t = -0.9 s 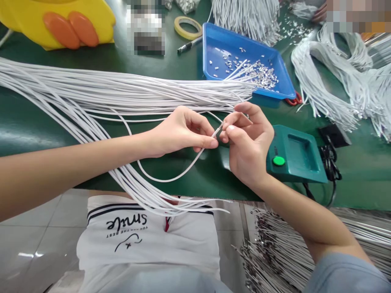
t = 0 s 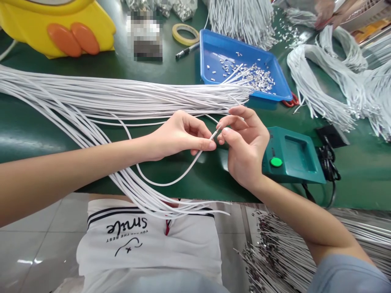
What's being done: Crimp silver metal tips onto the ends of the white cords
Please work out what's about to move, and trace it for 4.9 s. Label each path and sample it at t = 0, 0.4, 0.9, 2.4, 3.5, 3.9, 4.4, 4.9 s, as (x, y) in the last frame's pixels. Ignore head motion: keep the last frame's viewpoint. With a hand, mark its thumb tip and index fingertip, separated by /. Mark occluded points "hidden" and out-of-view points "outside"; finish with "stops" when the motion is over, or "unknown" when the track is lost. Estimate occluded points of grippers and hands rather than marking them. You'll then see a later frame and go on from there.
single white cord: (165, 185) (165, 184) (166, 184) (167, 175) (163, 180) stops
left hand: (218, 149)/(211, 149) (219, 149)/(211, 148) (224, 149)/(213, 146) (221, 125)/(211, 129) (224, 144)/(213, 140) (225, 145)/(213, 139) (223, 140)/(213, 137) (228, 139)/(214, 138)
right hand: (222, 128)/(230, 113) (220, 126)/(230, 115) (221, 123)/(226, 114) (224, 122)/(222, 132) (222, 126)/(227, 120) (220, 123)/(232, 113) (217, 124)/(229, 113) (228, 122)/(232, 110)

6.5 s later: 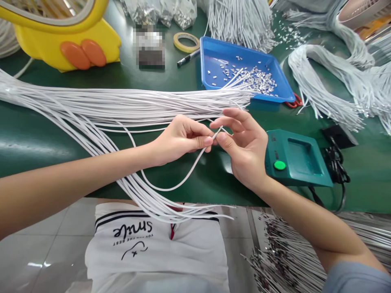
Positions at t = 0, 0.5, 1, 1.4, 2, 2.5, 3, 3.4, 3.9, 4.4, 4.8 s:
single white cord: (166, 190) (164, 185) (161, 192) (163, 196) (164, 194) (165, 191) (165, 190) (165, 187) (167, 191) (166, 190) (161, 170)
left hand: (224, 145)/(211, 152) (212, 137)/(208, 145) (220, 119)/(207, 130) (227, 134)/(215, 144) (227, 148)/(212, 143) (231, 154)/(213, 148) (230, 151)/(215, 146) (236, 154)/(217, 147) (235, 151)/(217, 149) (233, 150)/(216, 151) (208, 130)/(200, 141)
right hand: (215, 135)/(224, 113) (217, 136)/(221, 117) (224, 134)/(228, 116) (219, 130)/(209, 124) (226, 130)/(223, 122) (222, 133)/(222, 140) (225, 128)/(216, 133) (220, 131)/(220, 139) (225, 132)/(227, 140) (221, 131)/(220, 136) (209, 139)/(219, 151)

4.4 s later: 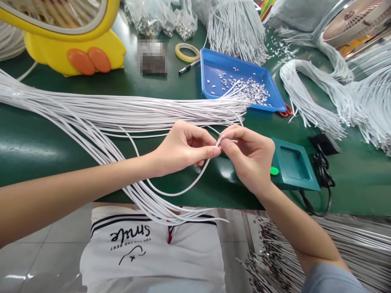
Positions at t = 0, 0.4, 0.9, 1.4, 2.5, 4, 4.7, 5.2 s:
single white cord: (171, 195) (165, 175) (168, 198) (167, 194) (168, 197) (162, 195) (173, 194) (177, 195)
left hand: (233, 158)/(216, 158) (210, 138)/(202, 147) (225, 144)/(216, 148) (226, 150)/(213, 150) (208, 159)/(212, 148) (214, 125)/(215, 132) (215, 134)/(217, 137) (220, 138)/(216, 147)
right hand: (222, 140)/(221, 145) (211, 147)/(220, 158) (223, 137)/(216, 129) (229, 140)/(226, 146) (231, 155)/(229, 155) (218, 143)/(208, 148) (218, 147)/(211, 155) (222, 139)/(219, 130)

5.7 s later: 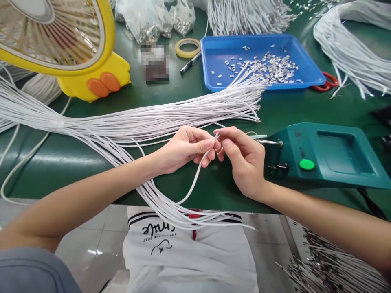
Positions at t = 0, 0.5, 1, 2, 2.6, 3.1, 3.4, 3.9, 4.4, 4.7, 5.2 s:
single white cord: (178, 203) (178, 201) (178, 204) (150, 171) (162, 181) (152, 178) (170, 243) (177, 197) (179, 207) (181, 210) (181, 214)
left hand: (220, 141)/(218, 151) (224, 153)/(219, 154) (222, 150)/(218, 156) (228, 229)/(222, 221) (186, 137)/(195, 137) (210, 128)/(202, 145) (243, 252)/(240, 255) (231, 157)/(223, 159) (230, 155)/(219, 150) (228, 155)/(222, 151) (228, 155)/(223, 157)
right hand: (225, 138)/(214, 135) (227, 137)/(215, 141) (227, 137)/(216, 142) (273, 122)/(254, 126) (245, 152)/(222, 157) (203, 178)/(193, 182) (207, 154)/(199, 160) (238, 122)/(226, 121) (219, 137)/(216, 146) (218, 136)/(219, 145) (222, 137)/(222, 143)

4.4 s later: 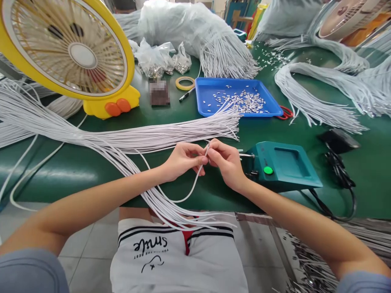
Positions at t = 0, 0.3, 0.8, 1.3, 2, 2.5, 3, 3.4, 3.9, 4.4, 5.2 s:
left hand: (214, 161)/(207, 159) (213, 161)/(209, 159) (212, 161)/(210, 163) (207, 156)/(209, 159) (209, 156)/(208, 161) (209, 160)/(208, 159) (210, 159)/(208, 159) (214, 169)/(207, 163) stops
right hand: (207, 149)/(205, 156) (206, 148)/(207, 155) (209, 148)/(209, 154) (210, 144)/(207, 144) (212, 146)/(213, 148) (206, 150)/(211, 141) (206, 150)/(209, 146) (212, 146)/(215, 137) (208, 149)/(215, 136) (212, 148)/(214, 138) (207, 151)/(212, 139)

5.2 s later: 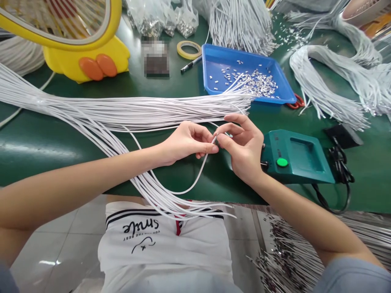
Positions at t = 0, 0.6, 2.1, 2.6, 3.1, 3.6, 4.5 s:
left hand: (228, 156)/(212, 149) (223, 145)/(214, 144) (219, 134)/(216, 141) (222, 140)/(216, 148) (224, 143)/(214, 152) (223, 140)/(213, 152) (227, 142)/(217, 151)
right hand: (218, 134)/(225, 119) (214, 133)/(228, 128) (226, 132)/(216, 123) (224, 127)/(223, 124) (220, 131)/(224, 123) (220, 133)/(224, 124) (219, 133)/(224, 116)

